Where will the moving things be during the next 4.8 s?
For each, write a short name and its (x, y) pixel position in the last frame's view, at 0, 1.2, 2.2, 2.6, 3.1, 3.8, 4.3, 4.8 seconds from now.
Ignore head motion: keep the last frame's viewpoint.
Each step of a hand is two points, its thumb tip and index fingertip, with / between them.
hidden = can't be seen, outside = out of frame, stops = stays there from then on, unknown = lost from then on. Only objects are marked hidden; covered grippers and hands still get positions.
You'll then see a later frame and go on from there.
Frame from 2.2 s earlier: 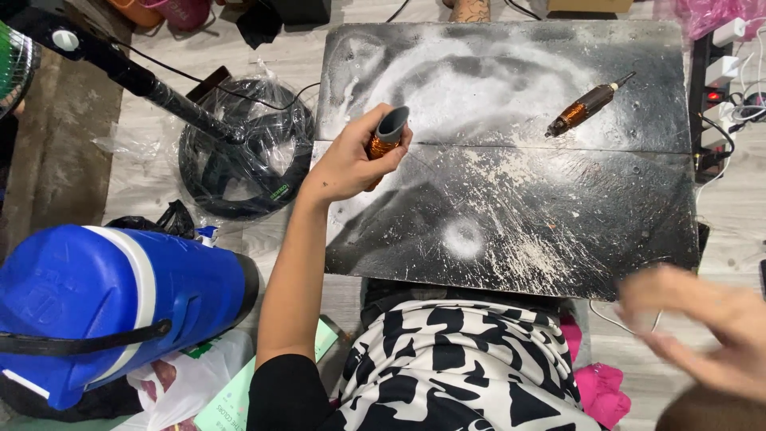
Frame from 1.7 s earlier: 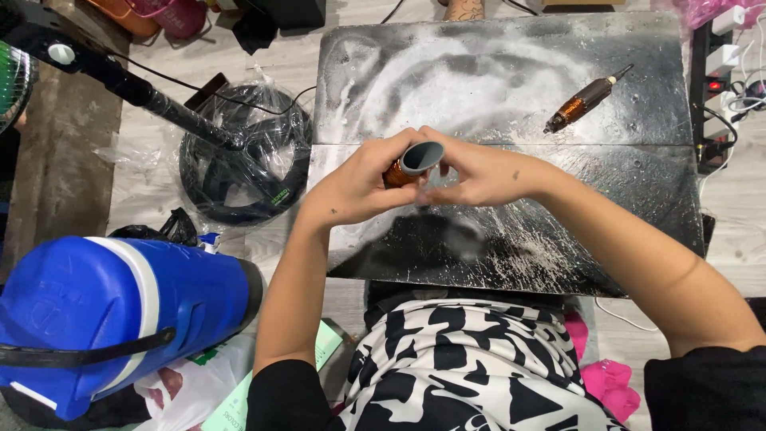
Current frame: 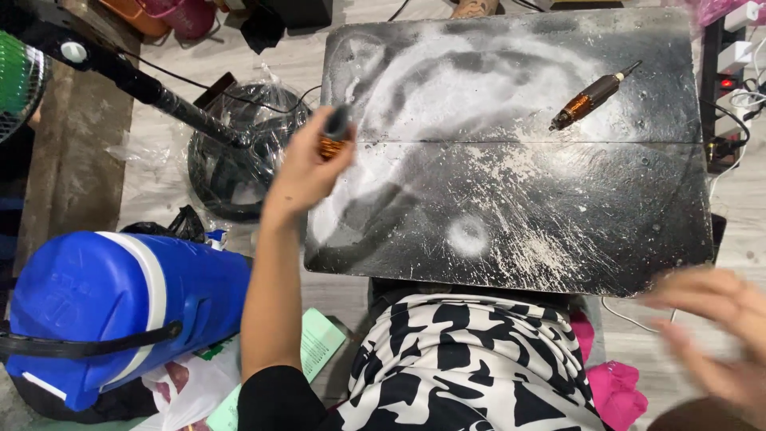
gray tube wound with copper wire: (333, 138) (466, 133) (459, 131) (453, 88) (464, 96) (455, 94) (477, 127) (447, 155)
left hand: (359, 149)/(359, 125) (481, 127)/(494, 105) (442, 141)/(447, 110) (433, 102)/(423, 66) (436, 113)/(426, 74) (433, 106)/(421, 66) (445, 135)/(441, 95) (440, 149)/(450, 118)
right hand: (658, 329)/(656, 298) (506, 95)/(500, 90) (501, 84)/(487, 83) (434, 186)/(417, 193) (437, 193)/(416, 193) (451, 208)/(428, 206) (444, 193)/(426, 196) (518, 103)/(497, 109)

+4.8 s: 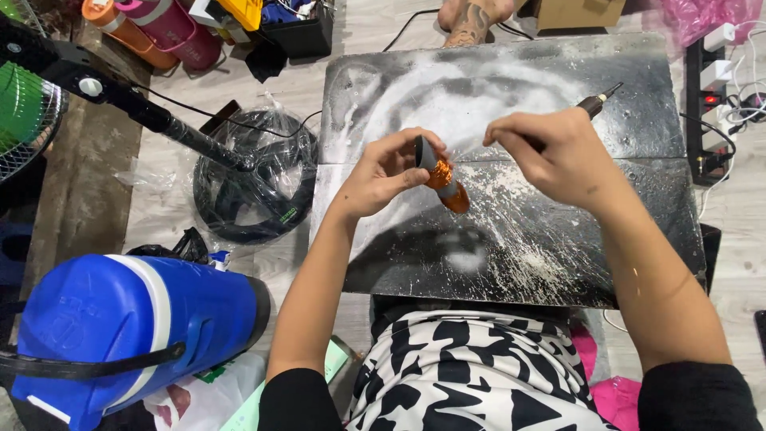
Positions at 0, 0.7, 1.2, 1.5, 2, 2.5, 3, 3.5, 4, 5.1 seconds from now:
gray tube wound with copper wire: (442, 177) (428, 140) (440, 143) (442, 152) (452, 142) (449, 141) (446, 150) (440, 149) (450, 161) (424, 162)
left hand: (435, 172)/(443, 144) (442, 127)/(441, 80) (440, 123)/(444, 108) (448, 135)/(458, 118) (458, 135)/(463, 114) (460, 144)/(466, 123) (460, 141)/(463, 130) (449, 135)/(454, 124) (463, 149)/(471, 143) (440, 147)/(444, 146)
right hand: (504, 129)/(486, 135) (482, 130)/(468, 131) (483, 128)/(481, 127) (474, 137)/(472, 136) (474, 137)/(472, 136) (470, 144)/(470, 141) (477, 150)/(470, 139) (487, 135)/(485, 131) (521, 119)/(522, 106) (578, 94)/(580, 81)

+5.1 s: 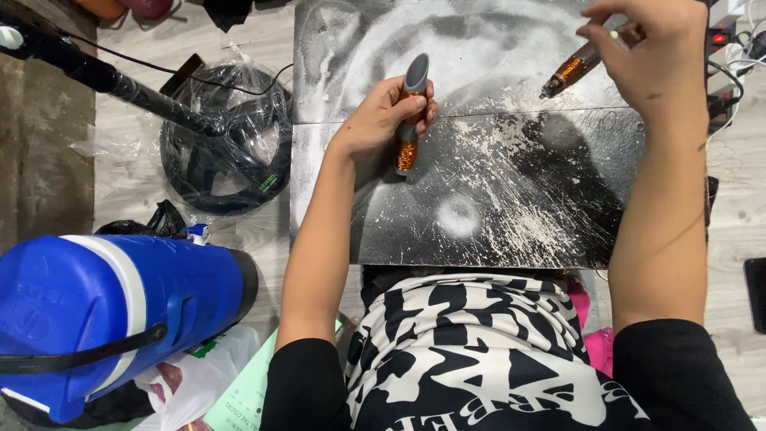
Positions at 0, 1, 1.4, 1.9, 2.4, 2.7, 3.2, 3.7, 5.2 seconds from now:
gray tube wound with copper wire: (410, 117) (399, 109) (398, 106) (400, 123) (405, 146) (411, 143) (417, 125) (418, 114) (416, 125)
left hand: (428, 98)/(433, 98) (408, 79)/(413, 78) (405, 74)/(409, 72) (418, 97)/(420, 102) (431, 142)/(429, 143) (436, 140)/(439, 139) (442, 110)/(449, 117) (434, 93)/(443, 92) (433, 106)/(446, 108)
right hand: (585, 30)/(589, 12) outside/(670, 11) (513, 159)/(500, 150) (495, 135)/(492, 128) (532, 88)/(527, 84) (517, 89)/(508, 95) (470, 101)/(470, 103) (444, 140)/(454, 84) (467, 97)/(465, 95)

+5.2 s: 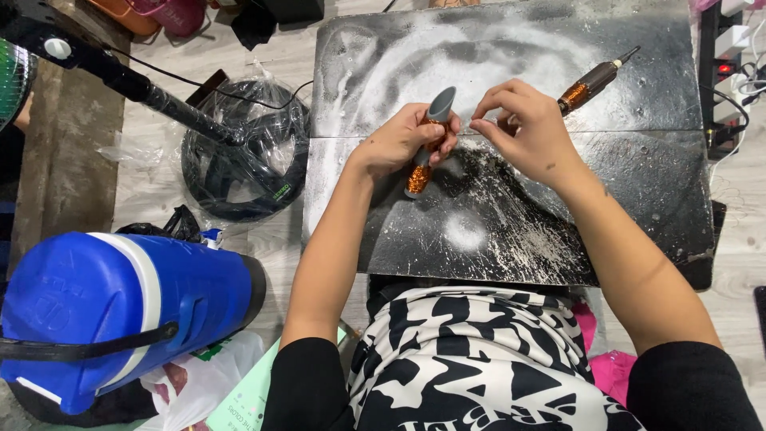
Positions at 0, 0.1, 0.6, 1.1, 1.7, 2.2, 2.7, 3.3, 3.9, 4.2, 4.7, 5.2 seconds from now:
gray tube wound with copper wire: (429, 144) (426, 139) (427, 134) (427, 137) (433, 148) (437, 145) (435, 134) (444, 146) (444, 138) (449, 131) (453, 138) (444, 155)
left hand: (445, 128)/(458, 129) (441, 122)/(451, 121) (441, 115)/(451, 114) (443, 126)/(457, 121) (451, 141)/(467, 134) (457, 134)/(466, 136) (454, 122)/(462, 122) (463, 157)/(474, 144) (461, 142)/(472, 131) (474, 133)/(474, 124) (473, 148)/(471, 133) (470, 159)/(469, 151)
right hand: (477, 120)/(476, 118) (469, 129)/(475, 122) (456, 166)/(458, 124) (468, 160)/(464, 131) (479, 159)/(481, 148) (491, 151)/(500, 154) (493, 136)/(523, 151) (487, 139)/(493, 125) (513, 138)/(512, 128) (492, 171)/(490, 163) (477, 208)/(477, 195) (493, 187)/(493, 185)

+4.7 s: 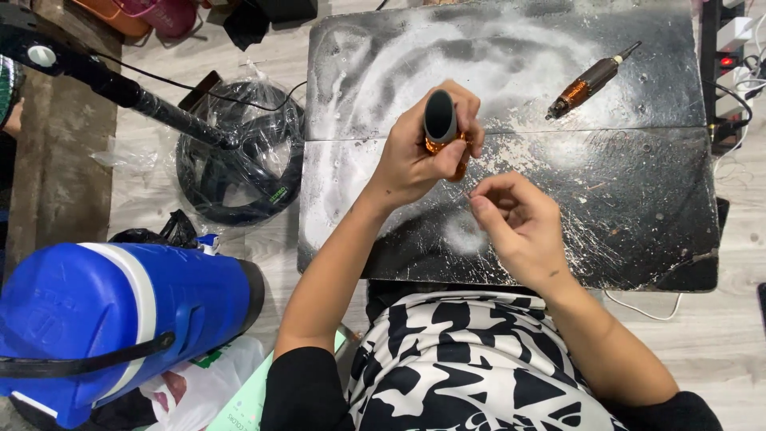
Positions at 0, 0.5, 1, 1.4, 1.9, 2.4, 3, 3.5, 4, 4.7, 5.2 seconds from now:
gray tube wound with copper wire: (445, 139) (436, 158) (442, 161) (448, 151) (450, 167) (452, 177) (450, 181) (450, 182) (452, 176) (449, 170) (438, 150)
left hand: (467, 149)/(464, 133) (463, 163)/(462, 153) (463, 161)/(468, 149) (472, 153)/(479, 140) (472, 187)/(490, 151) (472, 197)/(491, 164) (478, 213)/(492, 177) (478, 207)/(493, 170) (481, 191)/(485, 161) (470, 197)/(493, 167) (461, 148)/(475, 118)
right hand: (473, 209)/(472, 196) (489, 187)/(488, 185) (505, 186)/(504, 187) (492, 188)/(490, 177) (516, 168)/(516, 154) (515, 169)/(518, 159) (512, 166)/(504, 153) (493, 213)/(484, 181) (507, 194)/(497, 180) (521, 165)/(509, 162) (465, 202)/(467, 176)

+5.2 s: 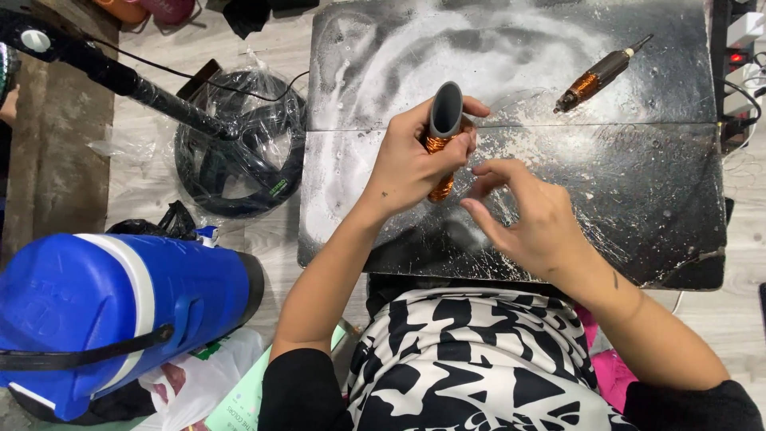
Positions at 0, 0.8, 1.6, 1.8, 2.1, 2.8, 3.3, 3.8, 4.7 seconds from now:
gray tube wound with copper wire: (443, 142) (460, 162) (450, 148) (447, 148) (444, 146) (420, 140) (425, 145) (426, 145) (412, 154)
left hand: (468, 141)/(482, 110) (486, 181)/(494, 159) (475, 170)/(497, 134) (471, 168)/(494, 133) (469, 167)/(491, 135) (442, 162)/(458, 144) (439, 168)/(460, 146) (446, 171)/(466, 141) (436, 173)/(457, 146)
right hand: (471, 197)/(473, 170) (535, 138)/(533, 126) (548, 136)/(552, 123) (550, 149)/(543, 131) (550, 166)/(518, 144) (548, 155)/(536, 141) (542, 116)/(535, 111) (489, 164)/(475, 150) (514, 167)/(485, 150)

